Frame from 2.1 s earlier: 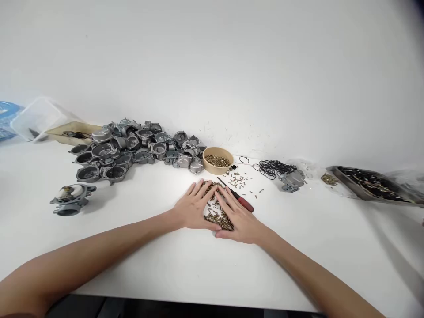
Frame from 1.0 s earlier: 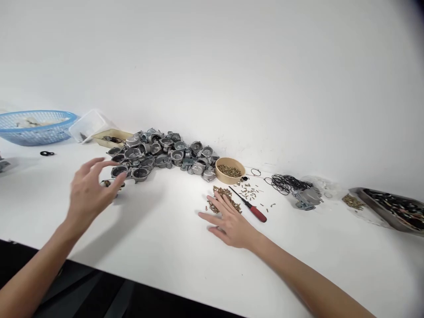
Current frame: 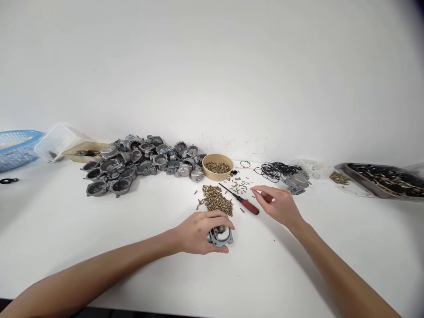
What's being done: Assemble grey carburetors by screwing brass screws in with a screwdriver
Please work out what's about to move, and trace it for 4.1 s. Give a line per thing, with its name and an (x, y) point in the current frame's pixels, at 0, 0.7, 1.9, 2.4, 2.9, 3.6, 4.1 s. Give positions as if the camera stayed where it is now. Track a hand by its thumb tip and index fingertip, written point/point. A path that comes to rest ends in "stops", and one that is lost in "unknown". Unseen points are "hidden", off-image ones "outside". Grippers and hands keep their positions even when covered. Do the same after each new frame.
grey carburetor body with white float: (220, 235) (224, 229) (218, 226) (220, 230) (220, 230) (220, 230) (211, 245)
grey domed carburetor cover: hidden (165, 163) (201, 175) (226, 211) (225, 209) (225, 219) (237, 231)
left hand: (228, 254)/(233, 231) (171, 164)/(170, 156) (196, 169)/(194, 176) (228, 231)/(216, 223) (223, 217)/(220, 229) (223, 229)/(209, 230) (221, 240)/(215, 238)
right hand: (257, 191)/(251, 192) (229, 245)/(220, 215) (229, 237)/(222, 231) (228, 226)/(232, 202) (240, 217)/(228, 210) (243, 221)/(226, 218) (229, 231)/(222, 225)

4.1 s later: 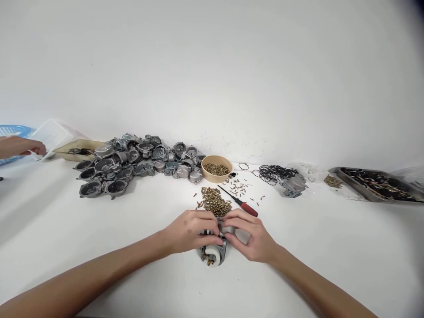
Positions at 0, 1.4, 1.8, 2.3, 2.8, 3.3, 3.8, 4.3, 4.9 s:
grey carburetor body with white float: (213, 250) (213, 237) (218, 238) stops
grey domed carburetor cover: (237, 234) (218, 239) (222, 239) stops
small brass screw: hidden hidden hidden hidden hidden (194, 207) (221, 245) (219, 250) (236, 211)
left hand: (222, 245)/(216, 242) (213, 248)/(220, 235) (195, 215)/(200, 200) (197, 210)/(197, 214) (196, 208)/(196, 212) (191, 205)/(194, 210) (219, 238)/(219, 245) (219, 248)/(220, 258) (195, 203)/(201, 203)
right hand: (230, 234)/(223, 229) (230, 249)/(221, 257) (242, 222)/(233, 219) (241, 222)/(232, 219) (240, 221)/(233, 221) (239, 221)/(233, 222) (233, 246)/(225, 248) (226, 250)/(218, 256) (241, 211)/(237, 212)

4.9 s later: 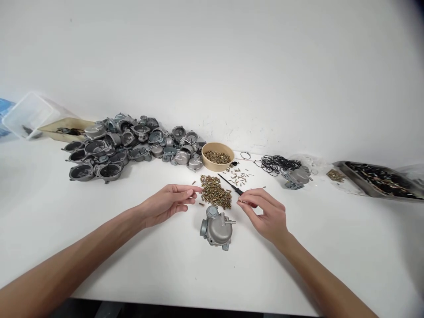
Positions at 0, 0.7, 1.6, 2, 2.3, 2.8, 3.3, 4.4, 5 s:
grey domed carburetor cover: (221, 228) (221, 228) (221, 228) (219, 230) (219, 230) (219, 230) (219, 230) (215, 229) (209, 224)
red-handled screwdriver: (238, 191) (238, 191) (238, 191) (238, 191) (238, 191) (238, 191) (238, 191) (241, 194) (261, 173)
small brass screw: (238, 202) (232, 212) (228, 218) (230, 224) (230, 228) (230, 228) (231, 229) hidden hidden
small brass screw: hidden (182, 187) (206, 228) (206, 236) (205, 231) (205, 230) (209, 230) hidden hidden
left hand: (194, 192)/(200, 191) (182, 188)/(181, 185) (204, 227)/(208, 228) (205, 236)/(209, 238) (203, 229)/(205, 235) (201, 221)/(204, 235) (210, 231)/(209, 230) (219, 258)/(226, 212) (215, 246)/(220, 209)
right hand: (244, 202)/(239, 203) (238, 211)/(234, 212) (232, 218)/(231, 218) (234, 227)/(233, 230) (235, 230)/(233, 234) (236, 230)/(233, 236) (236, 230)/(233, 237) (243, 203)/(242, 197) (271, 172)/(267, 162)

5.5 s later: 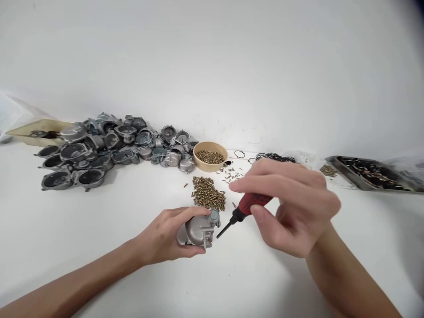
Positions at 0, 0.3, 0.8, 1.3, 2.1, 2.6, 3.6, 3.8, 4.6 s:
red-handled screwdriver: (242, 209) (233, 202) (228, 201) (229, 199) (230, 198) (222, 217) (217, 221) stops
left hand: (203, 247)/(209, 210) (205, 247)/(209, 210) (204, 249)/(209, 210) (205, 252)/(210, 211) (204, 254)/(209, 211) (204, 251)/(214, 225) (208, 258)/(212, 225) (210, 244)/(211, 227) (210, 238)/(208, 222)
right hand: (257, 203)/(233, 194) (246, 194)/(226, 187) (240, 190)/(222, 183) (239, 187)/(222, 178) (237, 186)/(221, 175) (228, 222)/(209, 203) (217, 236)/(206, 208) (224, 219)/(198, 211) (217, 221)/(195, 207)

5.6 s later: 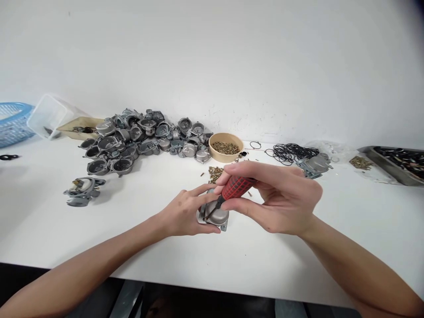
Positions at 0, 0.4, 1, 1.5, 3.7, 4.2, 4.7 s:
grey carburetor body with white float: (213, 213) (214, 212) (213, 212) (214, 211) hidden (226, 213) (224, 215)
grey domed carburetor cover: (217, 214) (218, 213) (218, 212) (219, 212) hidden (229, 216) (228, 218)
red-handled screwdriver: (227, 194) (225, 191) (219, 193) (219, 191) (238, 200) (240, 193) (235, 197)
right hand: (223, 202)/(224, 171) (223, 197)/(226, 166) (219, 199)/(217, 166) (223, 194)/(221, 166) (230, 216)/(220, 155) (226, 214)/(223, 169) (226, 219)/(239, 156)

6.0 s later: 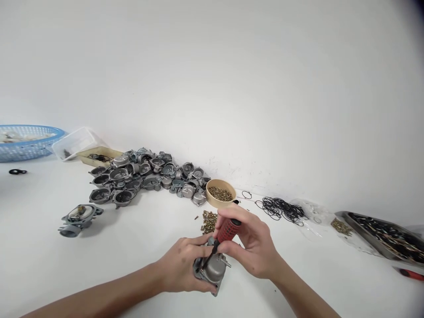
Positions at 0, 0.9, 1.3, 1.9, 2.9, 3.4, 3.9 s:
grey carburetor body with white float: (211, 267) (212, 263) (212, 265) (211, 264) (209, 272) (212, 272) (257, 238)
grey domed carburetor cover: (215, 268) (216, 264) (216, 265) (215, 265) (210, 272) (213, 270) (260, 237)
red-handled screwdriver: (222, 238) (209, 239) (208, 238) (209, 252) (287, 277) (318, 307) (318, 307)
left hand: (221, 297)/(220, 260) (216, 286)/(227, 244) (216, 290)/(227, 247) (216, 292)/(227, 248) (201, 290)/(226, 256) unknown
right hand: (223, 250)/(221, 215) (225, 227)/(219, 204) (221, 230)/(219, 206) (227, 240)/(218, 215) (285, 276)/(289, 280) (235, 293)/(231, 251) (253, 237)/(248, 222)

